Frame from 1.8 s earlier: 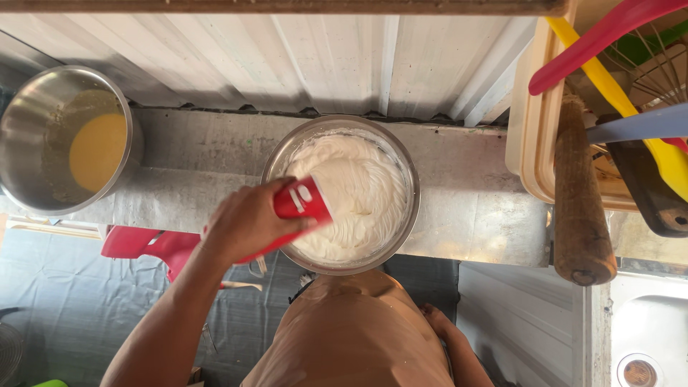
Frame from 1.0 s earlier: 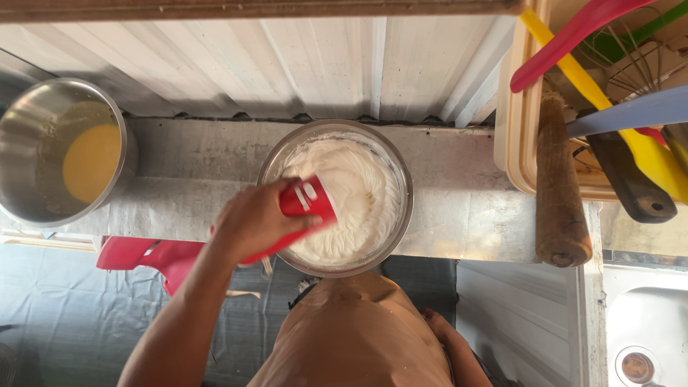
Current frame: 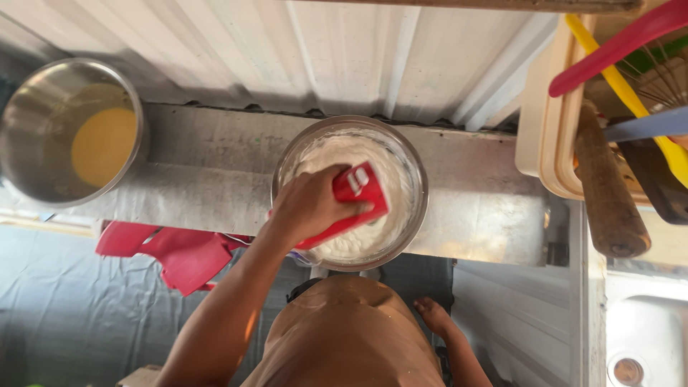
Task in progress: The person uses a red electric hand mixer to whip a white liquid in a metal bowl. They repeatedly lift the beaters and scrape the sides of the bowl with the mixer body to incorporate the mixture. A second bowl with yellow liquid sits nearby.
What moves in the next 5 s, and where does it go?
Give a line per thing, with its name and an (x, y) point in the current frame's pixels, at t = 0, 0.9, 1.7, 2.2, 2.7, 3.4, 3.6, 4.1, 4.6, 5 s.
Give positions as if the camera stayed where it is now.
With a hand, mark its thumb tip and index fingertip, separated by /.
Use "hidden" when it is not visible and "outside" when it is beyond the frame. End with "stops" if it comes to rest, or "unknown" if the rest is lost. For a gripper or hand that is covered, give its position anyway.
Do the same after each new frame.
red electric hand mixer: (347, 204) (276, 186) (260, 188) (252, 231) (236, 217) (285, 200) (308, 175) (271, 228) (336, 182) (299, 233)
left hand: (370, 209)/(346, 167) (289, 183)/(279, 151) (267, 180)/(268, 160) (260, 227)/(264, 205) (242, 209)/(237, 186) (300, 198)/(285, 167) (325, 169)/(307, 145) (292, 229)/(274, 191) (356, 188)/(336, 145) (320, 245)/(302, 196)
right hand: (403, 292)/(407, 291) (394, 244)/(405, 234) (373, 250)/(391, 237) (383, 241)/(398, 227) (394, 226)/(404, 214) (395, 218)/(404, 205) (397, 217)/(405, 204) (406, 213)/(412, 202) (405, 209)/(411, 204) (419, 212)/(409, 204)

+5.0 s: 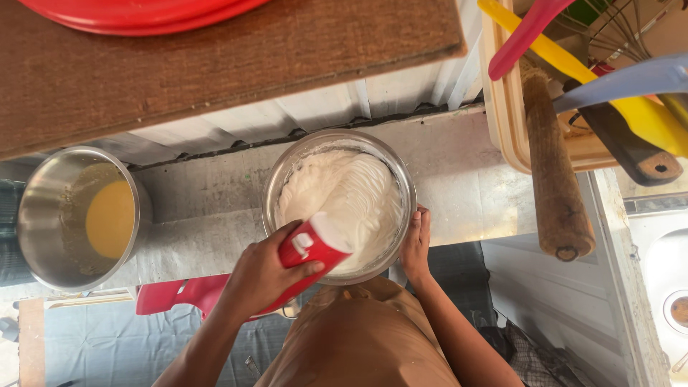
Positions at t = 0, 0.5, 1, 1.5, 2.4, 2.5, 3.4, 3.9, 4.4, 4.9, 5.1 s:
red electric hand mixer: (301, 260) (343, 226) (261, 240) (325, 215) (322, 239) (334, 218) (328, 253) (313, 213) (309, 261) (317, 199) (287, 212)
left hand: (322, 267)/(297, 222) (353, 216)/(332, 182) (270, 229)/(257, 200) (340, 208)/(334, 168) (340, 243)/(333, 195) (349, 219)/(337, 174) (342, 259)/(315, 217) (321, 198)/(293, 174) (330, 262)/(297, 221) (335, 194)/(308, 155) (304, 210)/(280, 167)
right hand: (416, 206)/(406, 199) (414, 207)/(404, 213) (415, 207)/(404, 214) (422, 326)/(429, 331) (416, 344)/(427, 336) (426, 333)/(435, 325) (418, 252)/(417, 249) (471, 302)/(474, 307) (426, 261)/(428, 262) (471, 298)/(471, 301) (466, 314)/(467, 317)

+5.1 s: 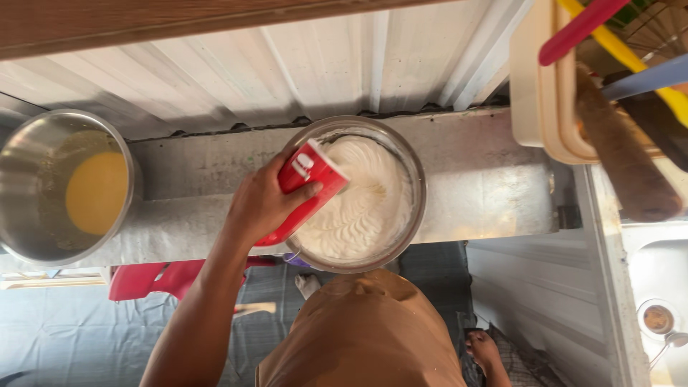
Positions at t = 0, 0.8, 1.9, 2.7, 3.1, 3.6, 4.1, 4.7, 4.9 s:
red electric hand mixer: (301, 191) (349, 188) (339, 176) (326, 235) (351, 180) (307, 244) (341, 174) (295, 190) (326, 171)
left hand: (321, 190)/(297, 146) (363, 172)/(347, 155) (356, 162)/(333, 138) (345, 225)/(321, 193) (362, 160)/(336, 142) (323, 226)/(302, 200) (357, 155)/(334, 137) (311, 168)/(287, 150) (342, 156)/(319, 132)
right hand: (458, 313)/(458, 316) (446, 304)/(446, 305) (451, 278)/(451, 278) (433, 257)/(432, 254) (451, 275)/(451, 275) (437, 260)/(437, 259) (451, 278)/(451, 277) (439, 258)/(439, 257) (440, 264)/(441, 264)

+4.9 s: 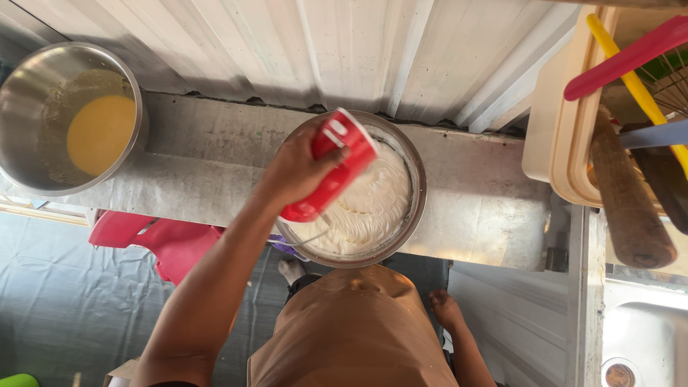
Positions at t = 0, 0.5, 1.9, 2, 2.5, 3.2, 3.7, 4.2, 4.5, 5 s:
red electric hand mixer: (329, 163) (288, 207) (345, 199) (349, 180) (350, 193) (307, 172) (302, 202) (346, 208) (323, 173) (346, 199)
left hand: (348, 152)/(331, 124) (308, 214)/(295, 169) (366, 182)/(350, 164) (363, 163)/(346, 146) (369, 184)/(359, 153) (330, 163)/(310, 129) (327, 207)/(306, 164) (371, 211)/(355, 166) (347, 176)/(322, 132) (370, 205)/(353, 161)
right hand: (420, 281)/(422, 281) (400, 295)/(401, 294) (416, 268)/(417, 267) (417, 280)/(420, 279) (401, 334)/(403, 334) (417, 288)/(417, 288) (421, 288)/(420, 289) (425, 281)/(424, 281) (429, 300)/(428, 300) (421, 278)/(420, 279)

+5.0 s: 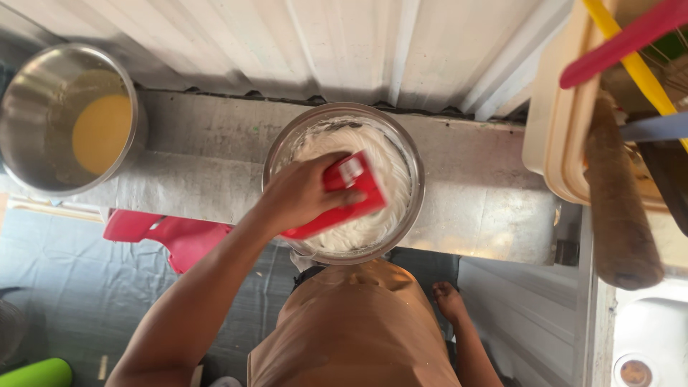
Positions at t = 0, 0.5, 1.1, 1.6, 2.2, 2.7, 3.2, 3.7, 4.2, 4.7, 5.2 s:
red electric hand mixer: (340, 196) (299, 195) (345, 189) (276, 183) (323, 213) (349, 204) (339, 212) (261, 186) (338, 190) (258, 193) (248, 197)
left hand: (364, 201)/(347, 155) (326, 205)/(303, 162) (363, 179)/(342, 152) (299, 161)/(281, 147) (347, 200)/(333, 172) (367, 201)/(354, 158) (351, 200)/(341, 163) (282, 172)/(278, 138) (356, 186)/(361, 154) (271, 193)/(282, 153) (258, 199)/(269, 156)
right hand: (425, 272)/(424, 272) (424, 278)/(422, 278) (426, 282)/(426, 284) (425, 268)/(424, 271) (430, 298)/(430, 298) (431, 269)/(430, 269) (427, 307)/(427, 309) (396, 291)/(397, 289) (371, 359)/(369, 357) (364, 320)/(366, 319) (343, 322)/(345, 320)

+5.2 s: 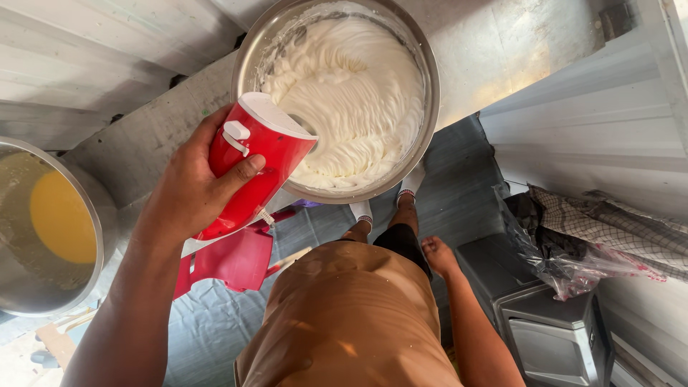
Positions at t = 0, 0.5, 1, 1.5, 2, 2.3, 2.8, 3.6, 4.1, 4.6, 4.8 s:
red electric hand mixer: (252, 167) (254, 163) (260, 154) (260, 146) (257, 137) (258, 133) (262, 157) (311, 168) (321, 87) (303, 168) (343, 129)
left hand: (263, 160)/(240, 107) (268, 158)/(244, 105) (277, 145)/(259, 97) (277, 132)/(261, 89) (273, 121)/(258, 78) (278, 115)/(260, 79) (287, 150)/(259, 102) (314, 142)/(274, 121) (330, 57)/(286, 40) (328, 158)/(294, 108) (363, 101)/(330, 64)
right hand: (416, 232)/(415, 229) (429, 228)/(429, 228) (454, 216)/(459, 223) (438, 231)/(438, 243) (437, 221)/(435, 237) (446, 200)/(440, 216) (457, 240)/(452, 249) (449, 162)/(448, 167) (461, 151)/(460, 154) (442, 189)/(442, 194) (441, 193)/(439, 197)

